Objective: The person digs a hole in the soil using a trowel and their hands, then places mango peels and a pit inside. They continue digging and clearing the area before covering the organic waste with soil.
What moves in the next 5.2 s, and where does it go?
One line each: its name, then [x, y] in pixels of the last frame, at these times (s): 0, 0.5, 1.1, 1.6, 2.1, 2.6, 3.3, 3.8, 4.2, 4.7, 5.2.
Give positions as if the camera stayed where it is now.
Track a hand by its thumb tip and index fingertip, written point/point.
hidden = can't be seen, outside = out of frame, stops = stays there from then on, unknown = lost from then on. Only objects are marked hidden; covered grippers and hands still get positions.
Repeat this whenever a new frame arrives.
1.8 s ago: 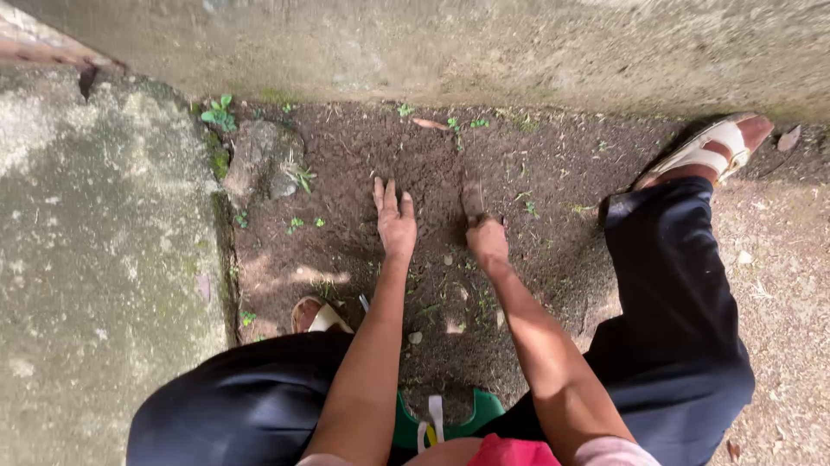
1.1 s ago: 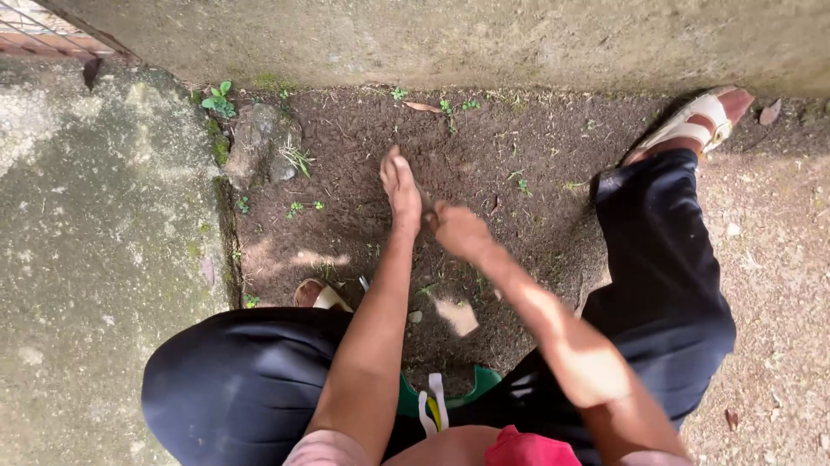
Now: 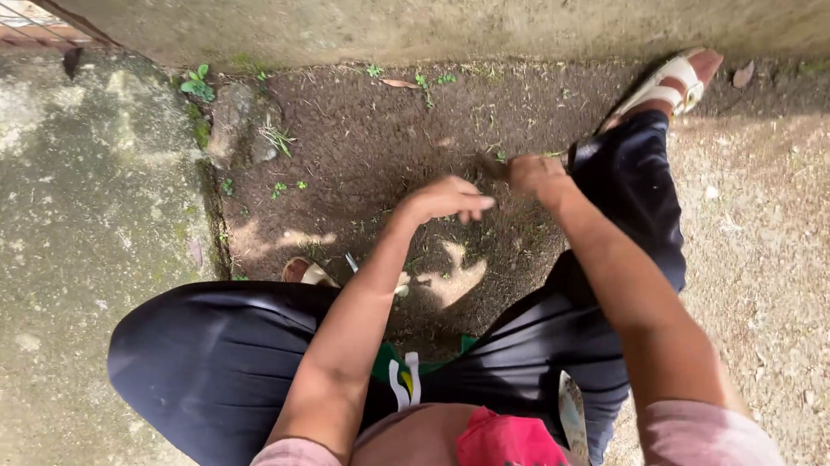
wooden-handled garden trowel: [572, 414] [551, 388] [460, 212] [466, 178] [466, 201] [450, 185] [439, 181] [446, 179] [442, 152] [452, 193] [448, 193]
pointed steel knife: [493, 167] [424, 117] [491, 169] [448, 265] stops
left hand: [491, 205]/[478, 215] [535, 350]/[502, 328] [374, 165]/[373, 172] [404, 150]/[401, 158] [384, 128]/[375, 132] [395, 156]/[378, 144] [405, 162]/[389, 140] [397, 159]/[378, 131] [396, 158]/[379, 129] [394, 161]/[376, 129] [384, 162]/[382, 145]
right hand: [508, 174]/[517, 173] [434, 125]/[444, 115] [519, 181]/[509, 170] [480, 224]/[484, 174] [475, 225]/[473, 205] [442, 211]/[455, 177] [445, 215]/[446, 185] [449, 207]/[454, 180] [442, 164]/[439, 173] [460, 211]/[464, 202] [457, 221]/[454, 191]

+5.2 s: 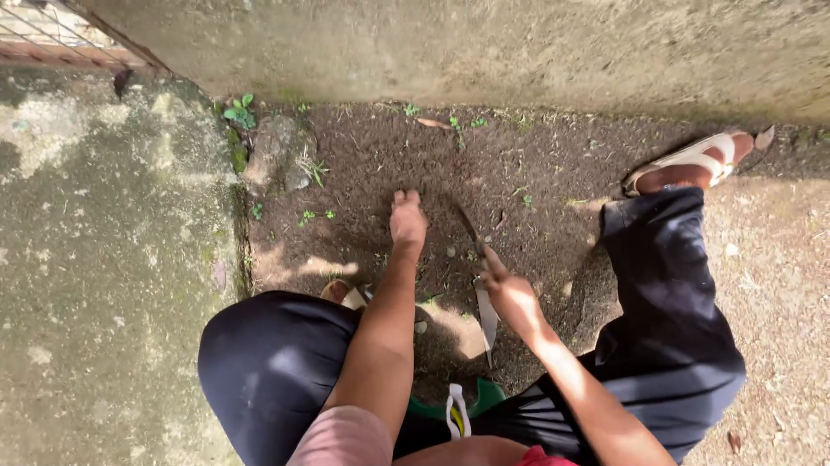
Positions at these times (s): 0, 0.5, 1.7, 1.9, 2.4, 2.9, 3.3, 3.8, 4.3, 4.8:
wooden-handled garden trowel: [479, 242] [475, 221] [477, 256] [482, 259] [475, 231] [489, 235] [498, 235] [469, 226] [476, 209] [484, 202]
left hand: [414, 204]/[414, 188] [435, 215]/[424, 177] [428, 210]/[423, 209] [419, 217]/[411, 220] [414, 217]/[407, 216] [422, 212]/[407, 206] [415, 202]/[401, 203] [412, 201]/[404, 201] [407, 196]/[406, 201] [407, 189]/[398, 186]
right hand: [489, 273]/[487, 243] [474, 251]/[480, 222] [476, 277]/[478, 264] [489, 284]/[498, 260] [476, 266]/[482, 246] [489, 256]/[499, 236] [499, 257]/[501, 238] [488, 255]/[486, 227] [490, 242]/[485, 211] [490, 226]/[494, 204]

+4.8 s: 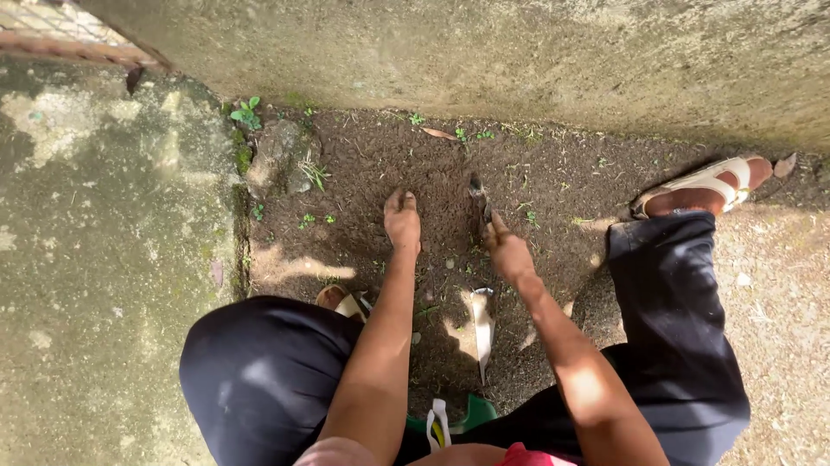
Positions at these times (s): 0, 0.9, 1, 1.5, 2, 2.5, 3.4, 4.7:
wooden-handled garden trowel: [485, 212] [441, 205] [455, 197] [427, 200] [424, 184] [451, 212] [438, 237] [442, 272]
left hand: [410, 196]/[401, 192] [387, 195]/[373, 187] [388, 195]/[373, 188] [391, 196]/[370, 189] [396, 195]/[368, 188] [400, 197]/[369, 181] [394, 194]/[365, 186] [367, 209]/[369, 210]
right hand: [490, 237]/[495, 214] [480, 238]/[456, 210] [480, 227]/[467, 196] [462, 229]/[442, 203] [430, 212]/[436, 186] [459, 218]/[448, 218] [439, 249]/[436, 247] [457, 281]/[441, 273]

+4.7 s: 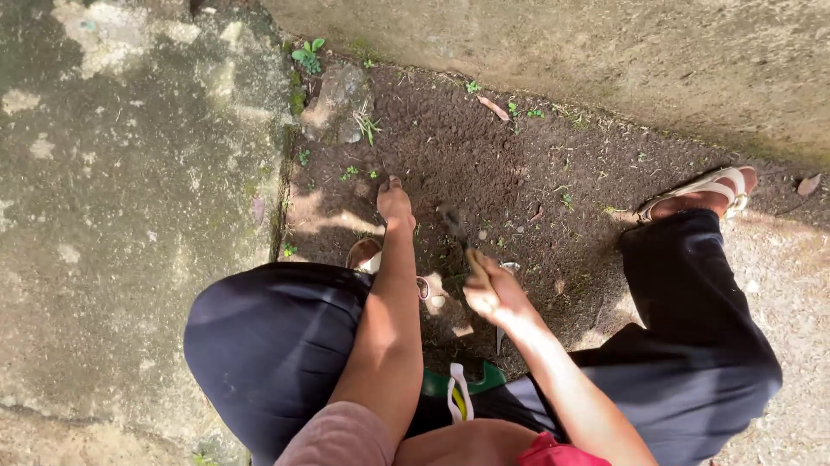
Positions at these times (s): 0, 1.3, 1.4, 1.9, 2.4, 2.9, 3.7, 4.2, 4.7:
wooden-handled garden trowel: [466, 243] [475, 252] [481, 245] [513, 210] [504, 222] [546, 214] [492, 220] [509, 211] [517, 209]
pink-handled scissors: [420, 287] [420, 287] [420, 287] [417, 265] [476, 286] [518, 323] stops
left hand: [392, 177]/[393, 180] [433, 194]/[417, 198] [441, 225]/[428, 211] [421, 267]/[423, 268] [464, 270]/[461, 268] [477, 222]/[475, 225] [458, 170]/[454, 164] [451, 174]/[456, 170] [461, 175]/[460, 170]
right hand: [481, 254]/[465, 245] [488, 263]/[472, 262] [482, 256]/[471, 256] [516, 226]/[515, 221] [504, 232]/[497, 238] [543, 237]/[538, 222] [494, 252]/[503, 228] [516, 222]/[511, 222] [522, 227]/[516, 229]

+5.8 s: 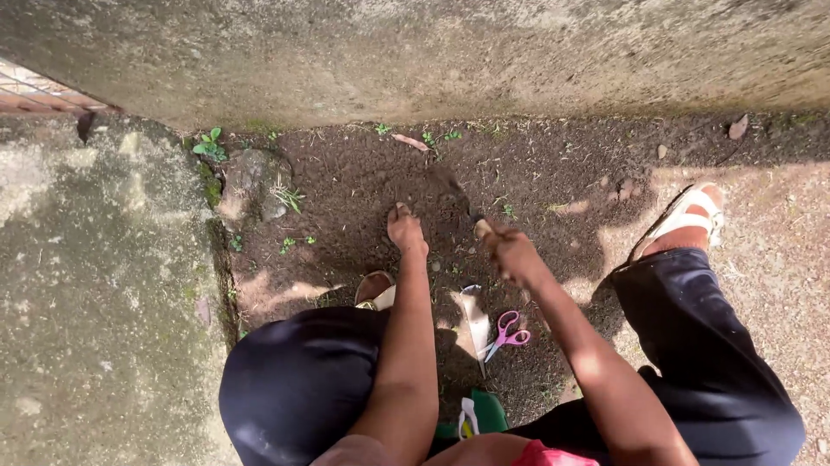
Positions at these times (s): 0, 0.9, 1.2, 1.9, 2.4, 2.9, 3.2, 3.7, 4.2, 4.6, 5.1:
wooden-handled garden trowel: [473, 215] [474, 227] [459, 243] [456, 242] [472, 215] [478, 223] [453, 208] [472, 199] [476, 145] [449, 218] [428, 201]
left hand: [402, 206]/[398, 204] [404, 203]/[406, 201] [403, 207]/[405, 205] [406, 211]/[406, 210] [404, 207]/[398, 204] [402, 209]/[396, 208] [401, 209]/[401, 205] [407, 221]/[409, 217] [407, 212]/[411, 211] [397, 209]/[403, 207] [395, 206]/[403, 207]
right hand: [486, 236]/[481, 222] [476, 241]/[484, 227] [479, 273]/[476, 240] [467, 272]/[470, 244] [481, 231]/[484, 218] [491, 239]/[485, 228] [453, 218]/[458, 213] [470, 187]/[463, 196] [474, 138]/[474, 124] [466, 242]/[461, 214] [459, 228]/[444, 198]

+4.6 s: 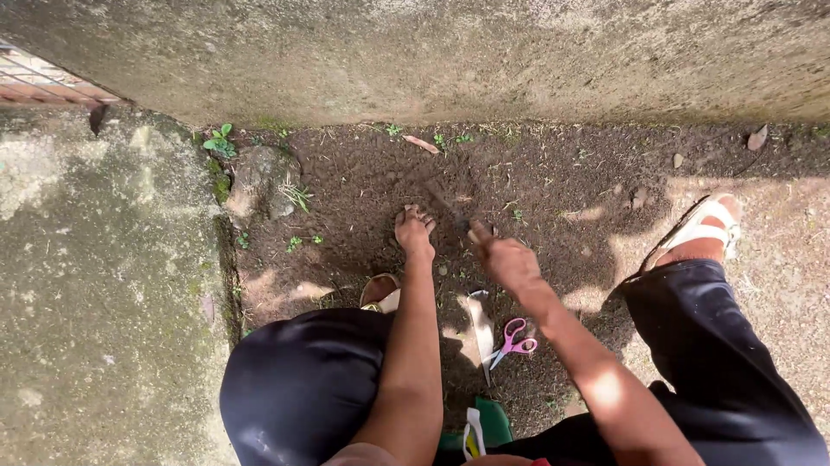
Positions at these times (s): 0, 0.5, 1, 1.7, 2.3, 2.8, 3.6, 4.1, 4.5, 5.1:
wooden-handled garden trowel: [464, 224] [443, 206] [461, 194] [487, 215] [491, 236] [514, 285] [496, 273] [439, 243] [472, 259] [462, 243]
left hand: [410, 209]/[415, 208] [408, 207]/[416, 208] [434, 206]/[439, 206] [428, 210]/[434, 212] [461, 226]/[434, 185] [421, 176]/[421, 163] [422, 186]/[426, 168] [437, 203]/[418, 184] [419, 170]/[411, 165] [423, 190]/[421, 173]
right hand: [480, 250]/[476, 221] [474, 235]/[459, 202] [473, 231]/[475, 206] [495, 243]/[489, 214] [505, 251]/[503, 244] [533, 305]/[515, 296] [512, 305]/[503, 274] [437, 257]/[446, 233] [483, 285]/[481, 253] [481, 265]/[469, 241]

